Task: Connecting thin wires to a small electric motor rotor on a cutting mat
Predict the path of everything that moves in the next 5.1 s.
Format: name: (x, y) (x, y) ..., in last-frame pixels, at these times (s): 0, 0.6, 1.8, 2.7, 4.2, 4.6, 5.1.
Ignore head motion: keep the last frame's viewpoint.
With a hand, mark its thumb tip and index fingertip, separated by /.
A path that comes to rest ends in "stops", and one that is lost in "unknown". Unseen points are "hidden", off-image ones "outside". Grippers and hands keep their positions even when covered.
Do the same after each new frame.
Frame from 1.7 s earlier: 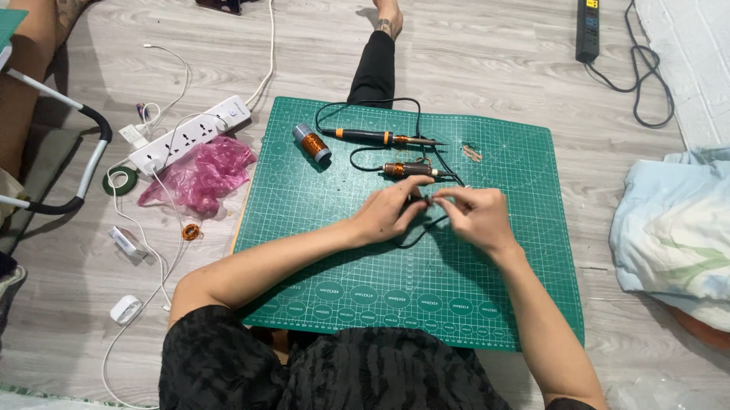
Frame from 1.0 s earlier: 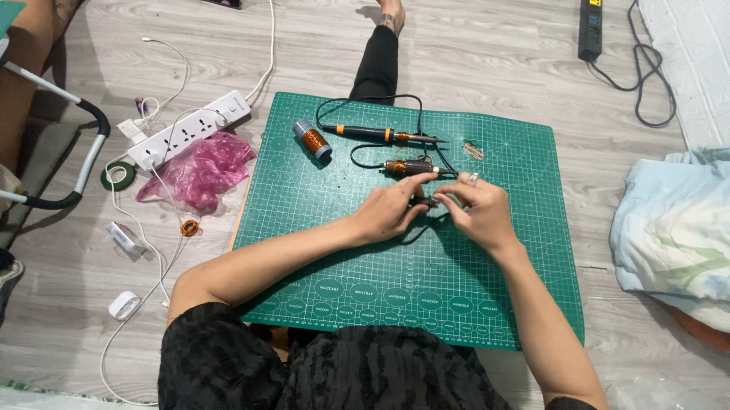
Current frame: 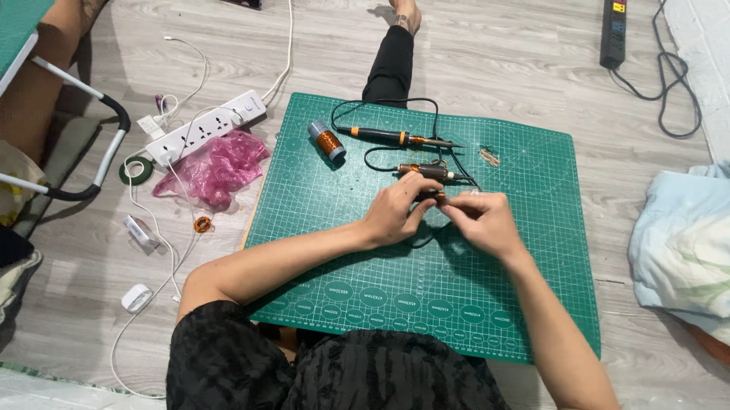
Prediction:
small dark motor rotor with copper winding: (432, 197) (433, 198) (443, 217) (436, 206) (434, 186) (422, 198) (419, 200)
left hand: (435, 200)/(442, 188) (435, 205)/(441, 191) (444, 222)/(454, 212) (443, 213)/(451, 191) (440, 187)/(452, 174) (439, 198)/(420, 206) (434, 201)/(413, 210)
right hand: (444, 208)/(439, 209) (445, 205)/(443, 204) (458, 200)/(454, 196) (457, 193)/(457, 196) (452, 198)/(445, 201) (444, 212)/(437, 215) (439, 210)/(430, 207)

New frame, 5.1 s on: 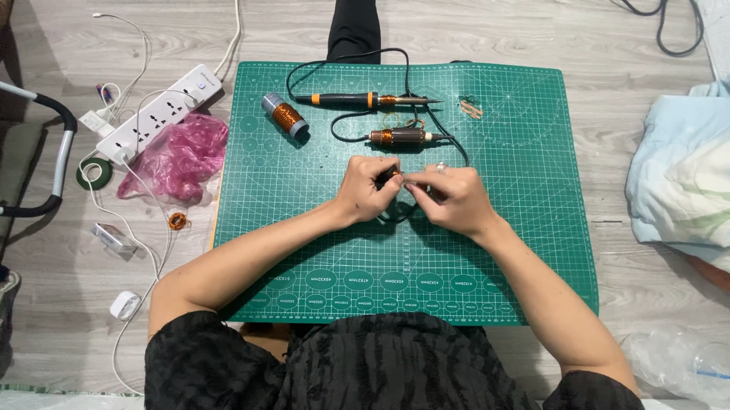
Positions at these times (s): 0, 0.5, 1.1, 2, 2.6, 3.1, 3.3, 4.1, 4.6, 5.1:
small dark motor rotor with copper winding: (390, 175) (388, 176) (390, 177) (387, 171) (407, 190) (403, 166) (398, 166) (406, 178) (395, 162) (381, 162)
left hand: (407, 175)/(387, 187) (403, 176)/(387, 188) (403, 179)/(394, 189) (398, 172)/(387, 189) (418, 196)/(406, 196) (413, 175)/(400, 174) (408, 168)/(402, 175) (416, 187)/(406, 181) (405, 167)/(397, 174) (394, 163)/(389, 178)
right hand: (413, 184)/(403, 183) (412, 185)/(403, 181) (413, 183)/(405, 184) (408, 181)/(399, 173) (421, 167)/(420, 171) (423, 173)/(418, 174) (420, 174)/(412, 173) (413, 174)/(418, 175) (426, 171)/(411, 172) (430, 159)/(420, 157)

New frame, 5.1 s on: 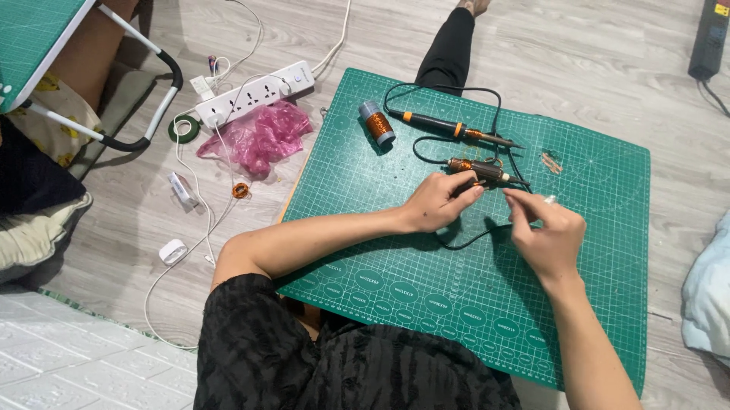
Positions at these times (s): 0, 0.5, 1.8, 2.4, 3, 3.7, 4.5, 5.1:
small dark motor rotor with copper winding: (468, 186) (452, 169) (459, 183) (461, 185) (460, 169) (460, 178) (463, 188) (451, 172)
left hand: (482, 190)/(469, 203) (467, 169)/(460, 187) (495, 193)/(496, 184) (497, 189)/(498, 187) (482, 164)/(485, 167) (486, 177)/(485, 181) (493, 195)/(493, 197) (481, 169)/(480, 172)
right hand: (513, 196)/(504, 191) (511, 197)/(521, 179) (515, 192)/(521, 183) (508, 200)/(517, 187) (513, 204)/(540, 162) (535, 184)/(542, 179) (567, 189)/(551, 198) (553, 186)/(559, 213)

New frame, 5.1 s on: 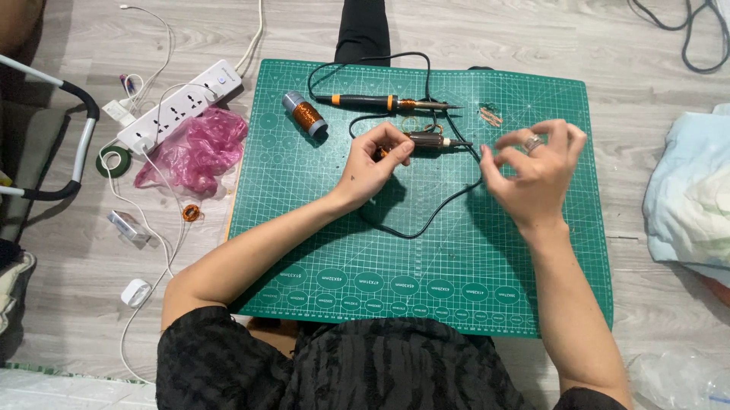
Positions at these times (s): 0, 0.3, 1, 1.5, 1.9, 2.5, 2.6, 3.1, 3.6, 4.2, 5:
small dark motor rotor with copper winding: (383, 153) (395, 167) (408, 179) (407, 161) (408, 157) (408, 164) (412, 167) (411, 175) (419, 176) (421, 190) (409, 164)
left hand: (412, 143)/(412, 146) (423, 166)/(424, 169) (429, 176)/(429, 182) (419, 165)/(438, 141) (425, 162)/(429, 144) (424, 169)/(428, 156) (425, 170)/(429, 156) (428, 176)/(429, 170) (431, 182)/(434, 177) (432, 199)/(432, 179) (423, 167)/(425, 157)
right hand: (487, 145)/(499, 171) (502, 139)/(499, 139) (426, 181)/(424, 171) (441, 186)/(424, 174) (437, 188)/(417, 180) (455, 180)/(431, 171) (457, 180)/(432, 171) (446, 187)/(427, 182) (447, 178)/(435, 173) (446, 172)/(441, 172) (441, 176)/(426, 168)

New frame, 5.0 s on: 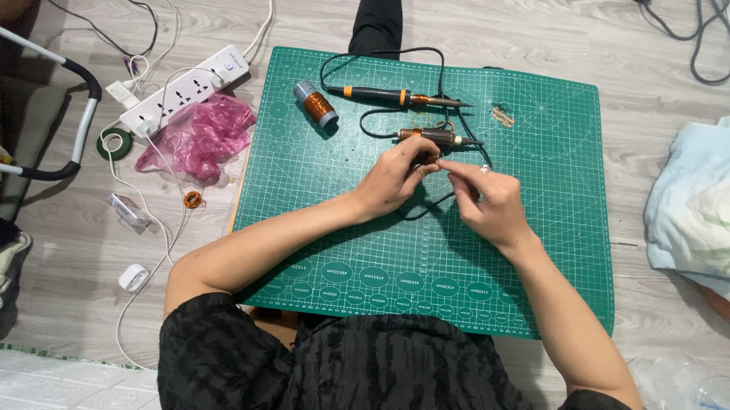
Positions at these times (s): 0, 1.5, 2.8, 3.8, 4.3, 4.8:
small dark motor rotor with copper winding: (423, 161) (433, 190) (427, 172) (433, 178) (435, 173) (428, 164)
left hand: (437, 164)/(439, 154) (441, 177)/(441, 169) (433, 174)/(440, 166) (440, 184)/(446, 171) (434, 179)/(443, 171) (443, 170)/(448, 164)

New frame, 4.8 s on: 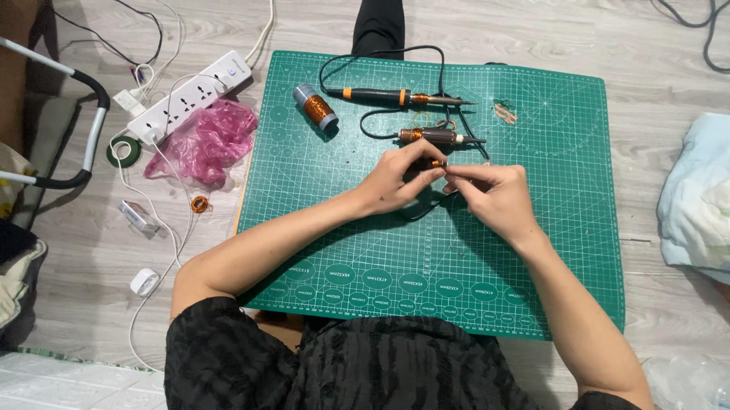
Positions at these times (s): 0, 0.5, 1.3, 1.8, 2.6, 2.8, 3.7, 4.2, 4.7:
small dark motor rotor with copper winding: (428, 164) (435, 187) (429, 172) (431, 172) (429, 171) (431, 178) (432, 178) (428, 167) (425, 158)
left hand: (443, 170)/(447, 163) (440, 193)/(453, 161) (440, 178)/(448, 161) (439, 180)/(440, 166) (439, 178)/(439, 166) (439, 184)/(442, 172) (439, 188)/(448, 163) (442, 173)/(441, 166) (442, 164)/(442, 153)
right hand: (456, 177)/(443, 168) (459, 164)/(459, 164) (467, 171)/(462, 154) (460, 175)/(449, 149) (448, 180)/(441, 175) (449, 177)/(441, 173) (450, 181)/(447, 181) (459, 176)/(443, 172) (462, 176)/(441, 168)

